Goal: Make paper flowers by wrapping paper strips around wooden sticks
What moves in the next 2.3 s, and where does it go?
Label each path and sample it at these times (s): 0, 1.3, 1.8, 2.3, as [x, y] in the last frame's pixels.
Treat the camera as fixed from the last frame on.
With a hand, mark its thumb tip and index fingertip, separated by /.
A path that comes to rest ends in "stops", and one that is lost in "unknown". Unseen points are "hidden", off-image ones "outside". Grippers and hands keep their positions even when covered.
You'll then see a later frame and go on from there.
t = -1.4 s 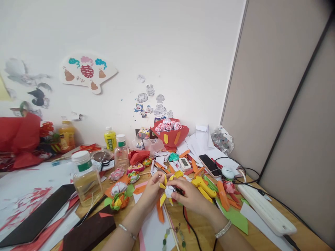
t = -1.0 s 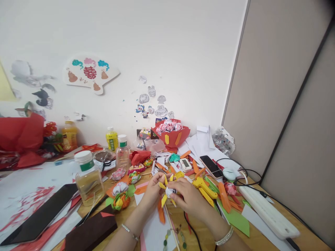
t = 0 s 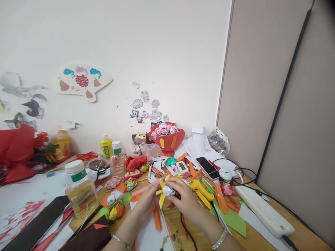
white and yellow paper flower: [167, 190] [167, 185] [168, 184] [166, 191]
left hand: [162, 182]/[167, 180] [163, 183]/[161, 179] [167, 189]/[165, 179] [173, 197]/[170, 182]
right hand: [170, 197]/[162, 183] [170, 191]/[170, 178] [175, 184]/[173, 181] [170, 187]/[169, 182]

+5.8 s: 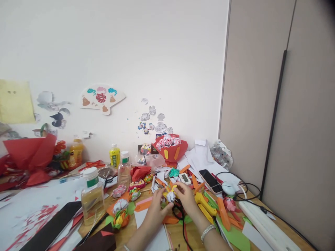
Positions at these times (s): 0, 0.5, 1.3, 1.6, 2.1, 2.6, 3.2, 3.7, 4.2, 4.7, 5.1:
white and yellow paper flower: [171, 195] [169, 200] [170, 199] [170, 198] [170, 210] [169, 215] [168, 216] [166, 211] [165, 210] [164, 208] [164, 206]
left hand: [171, 201]/[168, 189] [169, 197]/[169, 194] [167, 197]/[168, 196] [166, 195]/[167, 195] [169, 203]/[167, 201] [168, 206]/[165, 207] [165, 203]/[166, 205] [167, 198]/[164, 201] [166, 197]/[163, 200] [165, 194]/[162, 199] [164, 193]/[161, 197]
right hand: [174, 187]/[172, 185] [170, 196]/[169, 192] [171, 194]/[170, 193] [170, 194]/[169, 192] [168, 202]/[171, 198] [170, 207]/[169, 204] [169, 206]/[166, 208] [168, 201]/[165, 204] [173, 204]/[161, 205] [174, 204]/[161, 205] [174, 204]/[160, 201]

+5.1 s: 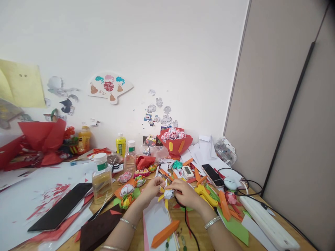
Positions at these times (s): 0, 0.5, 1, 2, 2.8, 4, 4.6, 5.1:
white and yellow paper flower: [168, 194] [173, 190] [173, 189] [172, 191] [167, 203] [167, 206] [168, 205] [167, 200]
left hand: [169, 182]/[165, 186] [170, 184]/[168, 184] [171, 187]/[168, 184] [171, 186]/[172, 184] [170, 195]/[165, 194] [167, 200]/[164, 198] [168, 200]/[165, 198] [168, 189]/[165, 193]
right hand: [177, 192]/[164, 189] [175, 183]/[176, 181] [175, 181]/[174, 180] [174, 185]/[173, 182] [165, 195]/[170, 193] [170, 198]/[170, 197] [171, 200]/[168, 196] [168, 192]/[165, 189]

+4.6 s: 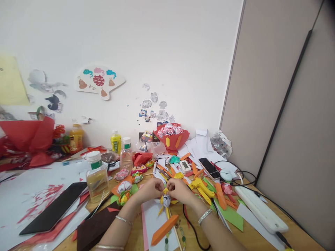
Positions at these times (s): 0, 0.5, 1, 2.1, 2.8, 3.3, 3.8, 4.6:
white and yellow paper flower: [166, 199] [164, 194] [163, 191] [168, 187] [167, 185] [168, 185] [168, 193] [167, 196]
left hand: [165, 195]/[163, 193] [165, 184]/[162, 188] [164, 180]/[161, 184] [169, 180]/[169, 178] [168, 179]/[168, 178] [168, 178]/[167, 177] [170, 184]/[165, 184] [164, 188]/[166, 188]
right hand: [169, 194]/[166, 190] [165, 187]/[162, 184] [170, 187]/[161, 184] [168, 179]/[168, 177] [171, 178]/[169, 176] [171, 178]/[169, 176] [169, 186]/[171, 182] [170, 189]/[168, 188]

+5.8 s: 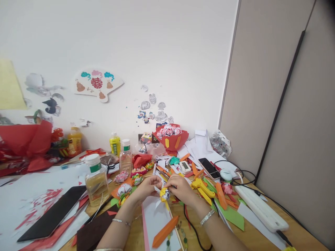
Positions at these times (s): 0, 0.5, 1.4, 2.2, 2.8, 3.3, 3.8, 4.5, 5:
white and yellow paper flower: [165, 194] [165, 194] [171, 187] [170, 192] [169, 195] [169, 197] [168, 199] [167, 201] [168, 201]
left hand: [166, 183]/[162, 185] [166, 182]/[161, 184] [165, 179]/[163, 180] [170, 185]/[168, 183] [171, 187]/[165, 187] [168, 190]/[165, 190] [166, 190]/[165, 191] [169, 194]/[167, 194] [168, 195]/[165, 195]
right hand: [168, 187]/[162, 189] [173, 189]/[161, 188] [171, 179]/[170, 177] [170, 184]/[170, 181] [168, 187]/[170, 184] [169, 190]/[171, 188] [169, 191]/[169, 187] [166, 196]/[166, 190] [168, 194]/[167, 192]

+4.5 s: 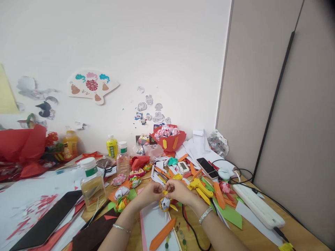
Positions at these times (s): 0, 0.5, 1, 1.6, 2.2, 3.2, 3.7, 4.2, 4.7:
white and yellow paper flower: [165, 202] [166, 203] [164, 199] [162, 194] [162, 194] [168, 187] [168, 189] [168, 187] [166, 195]
left hand: [167, 195]/[165, 196] [166, 196]/[163, 196] [166, 186]/[163, 189] [164, 180]/[160, 186] [163, 181]/[161, 185] [166, 183]/[166, 180] [166, 183]/[165, 184] [165, 182]/[166, 182] [167, 185]/[163, 188]
right hand: [164, 198]/[165, 192] [167, 196]/[166, 194] [165, 192]/[161, 192] [169, 190]/[159, 190] [169, 191]/[158, 189] [169, 181]/[169, 179] [168, 183]/[168, 182] [168, 181]/[167, 181] [166, 189]/[168, 187]

